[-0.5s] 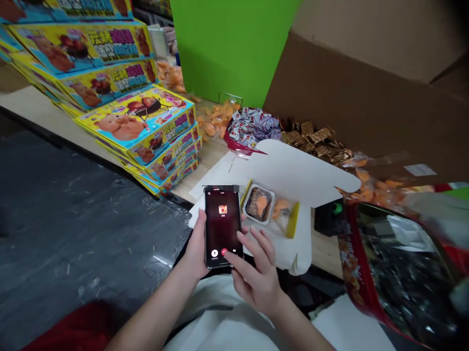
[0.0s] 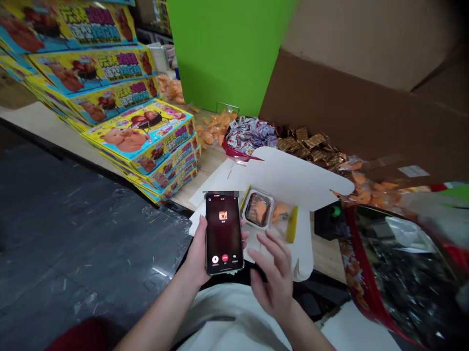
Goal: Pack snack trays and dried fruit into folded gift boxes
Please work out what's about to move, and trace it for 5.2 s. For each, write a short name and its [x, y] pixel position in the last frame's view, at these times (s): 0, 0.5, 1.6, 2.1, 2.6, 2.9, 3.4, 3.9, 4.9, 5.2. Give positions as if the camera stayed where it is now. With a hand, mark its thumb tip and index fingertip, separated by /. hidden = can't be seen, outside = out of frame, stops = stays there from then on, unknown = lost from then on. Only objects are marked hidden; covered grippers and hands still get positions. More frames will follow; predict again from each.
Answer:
black smartphone: [224, 232] [239, 234] [319, 244] hidden hidden hidden hidden hidden hidden hidden
orange dried fruit in clear wrapper: [281, 214] [281, 214] [281, 214] [281, 214] [281, 214] [299, 205] [308, 204] [288, 207] stops
left hand: [207, 215]/[239, 220] [225, 216]/[248, 218] [285, 236]/[285, 222] [293, 262]/[287, 253] [262, 214]/[262, 203] [258, 223]/[261, 209] [252, 227]/[257, 212] [252, 227]/[257, 210] [253, 228]/[257, 215] [258, 232]/[262, 217]
right hand: [255, 265]/[247, 250] [266, 245]/[255, 249] [366, 274]/[339, 258] unknown

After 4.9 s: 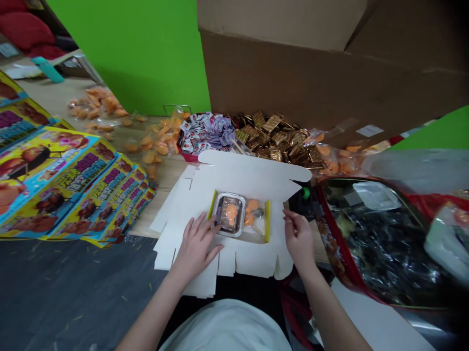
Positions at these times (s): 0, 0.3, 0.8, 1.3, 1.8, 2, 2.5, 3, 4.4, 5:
colorful printed gift box with white interior: [242, 207] [243, 206] [244, 206] [245, 203] [244, 203] [244, 203] [242, 201] [242, 212] [226, 214] [225, 216]
orange and brown snack packet: [230, 214] [230, 214] [232, 210] [233, 198] [233, 211] [230, 214] [230, 214] [230, 214] hidden hidden
left hand: [220, 243]/[222, 227] [226, 246]/[228, 227] [228, 220]/[241, 206] [228, 201]/[234, 191] [231, 239]/[234, 214] [210, 200]/[206, 180] [213, 187]/[219, 187] [216, 207]/[223, 193] [209, 217]/[205, 200] [199, 216]/[184, 185]
right hand: [288, 218]/[283, 212] [274, 225]/[271, 216] [274, 222]/[271, 214] [274, 222]/[269, 213] [289, 216]/[289, 206] [298, 198]/[305, 185] [275, 199]/[271, 198] [275, 215]/[271, 201] [272, 192]/[261, 186] [260, 223]/[257, 204]

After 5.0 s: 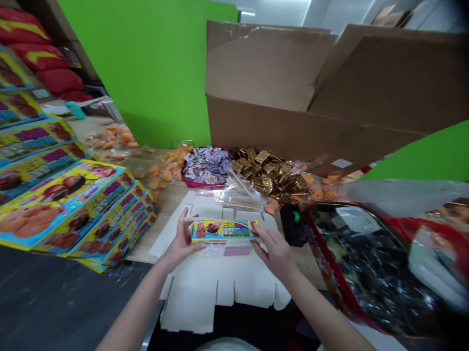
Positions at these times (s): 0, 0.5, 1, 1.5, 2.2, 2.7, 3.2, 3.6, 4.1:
colorful printed gift box with white interior: [225, 237] [229, 236] [233, 238] [235, 243] [234, 239] [232, 242] [237, 242] [234, 240] [45, 180]
white box blank with yellow flaps: [227, 270] [227, 270] [227, 270] [227, 270] [227, 270] [227, 270] [227, 270] [227, 270] [227, 254]
left hand: [202, 237]/[189, 209] [198, 230]/[199, 209] [217, 253]/[224, 226] [220, 252]/[233, 233] [222, 248]/[230, 230] [222, 257]/[230, 251] [227, 253]/[234, 246] [221, 252]/[223, 232] [51, 215]/[26, 181]
right hand: [256, 244]/[253, 224] [255, 242]/[252, 225] [249, 245]/[241, 232] [295, 235]/[304, 229] [307, 238]/[307, 246] [255, 260]/[255, 238] [240, 252]/[249, 232] [260, 289]/[262, 267] [251, 296]/[244, 276]

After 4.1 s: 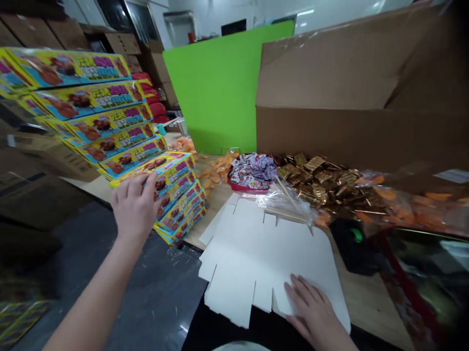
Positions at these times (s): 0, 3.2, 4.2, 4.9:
white box blank with yellow flaps: [267, 258] [280, 262] [273, 254] [272, 245]
left hand: [159, 194]/[153, 172] [259, 226]/[255, 224] [261, 299]/[268, 280] [268, 280]/[266, 271]
right hand: [293, 312]/[285, 287] [263, 218]/[261, 220] [307, 315]/[313, 317] [299, 284]/[304, 276]

